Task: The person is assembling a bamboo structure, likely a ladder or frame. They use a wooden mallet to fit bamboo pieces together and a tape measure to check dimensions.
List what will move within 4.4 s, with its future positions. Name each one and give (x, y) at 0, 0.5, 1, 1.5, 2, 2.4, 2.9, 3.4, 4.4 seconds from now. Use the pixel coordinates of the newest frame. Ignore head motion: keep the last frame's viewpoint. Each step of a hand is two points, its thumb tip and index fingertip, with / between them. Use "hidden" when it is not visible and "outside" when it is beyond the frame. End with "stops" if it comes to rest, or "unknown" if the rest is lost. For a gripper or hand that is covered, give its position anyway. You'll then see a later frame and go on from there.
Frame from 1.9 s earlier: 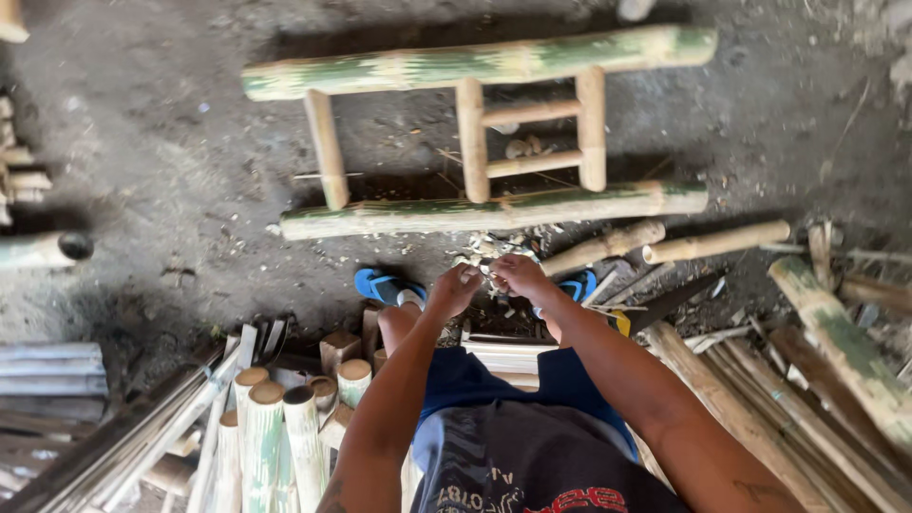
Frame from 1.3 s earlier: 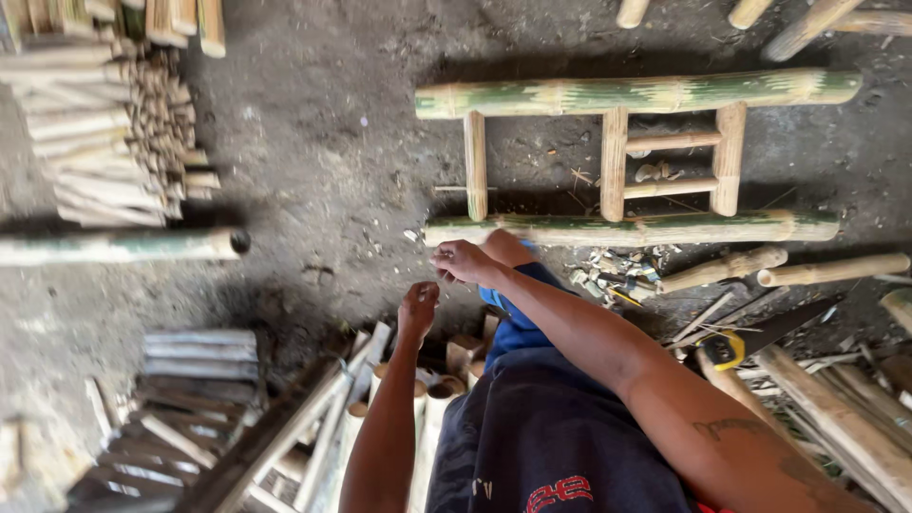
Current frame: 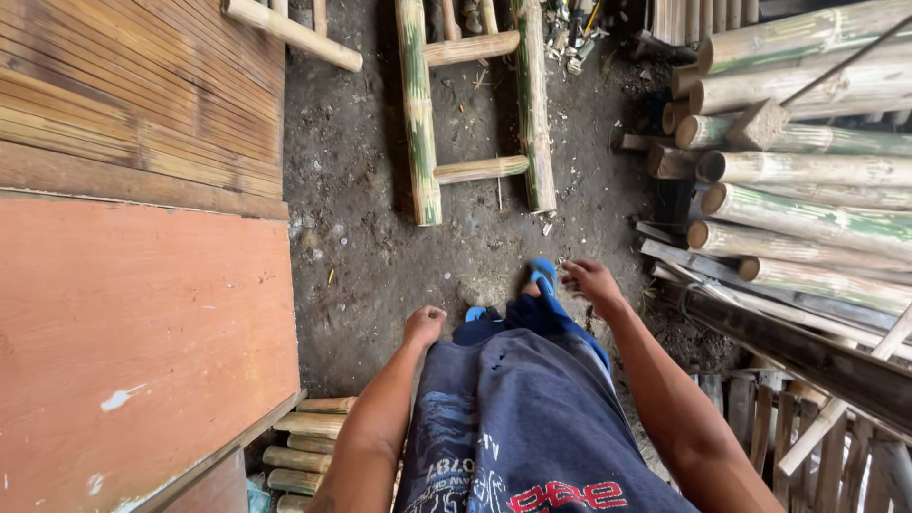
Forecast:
left hand: (449, 307)/(445, 308) (476, 328)/(470, 326) (507, 362)/(500, 360) (499, 374)/(495, 374) (506, 356)/(502, 357) (506, 338)/(504, 338) (480, 286)/(478, 290) (465, 85)/(462, 90) (457, 39)/(437, 42)
right hand: (567, 263)/(560, 266) (636, 344)/(630, 347) (655, 359)/(649, 361) (648, 355)/(643, 357) (655, 368)/(651, 370) (649, 344)/(645, 346) (599, 216)/(596, 220) (537, 56)/(534, 71) (482, 19)/(486, 28)

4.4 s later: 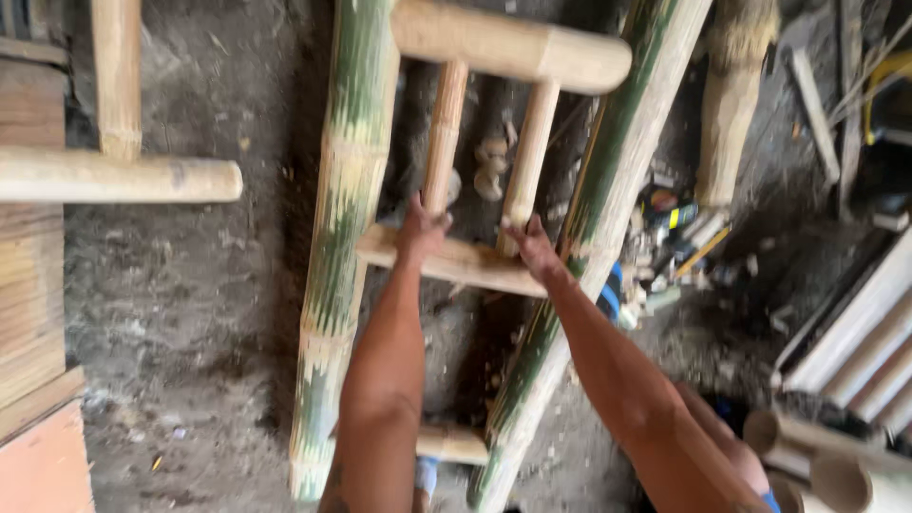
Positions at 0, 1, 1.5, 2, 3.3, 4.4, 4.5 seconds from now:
ladder-like bamboo frame with green poles: (463, 262) outside outside outside outside hidden hidden

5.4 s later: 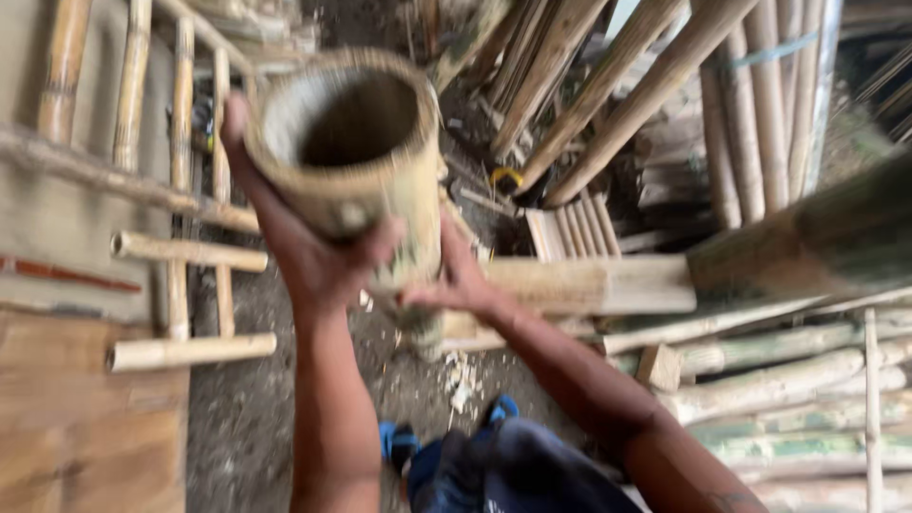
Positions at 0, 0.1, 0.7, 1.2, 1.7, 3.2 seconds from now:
ladder-like bamboo frame with green poles: (534, 306) (534, 300) (527, 327) (511, 339) stops
left hand: (393, 232)/(238, 133) (385, 208)/(234, 121) (491, 343)/(491, 331) (485, 355)/(480, 323) outside outside
right hand: (408, 301)/(423, 201) (435, 283)/(444, 211) (626, 303)/(645, 266) (695, 388)/(729, 355) outside outside

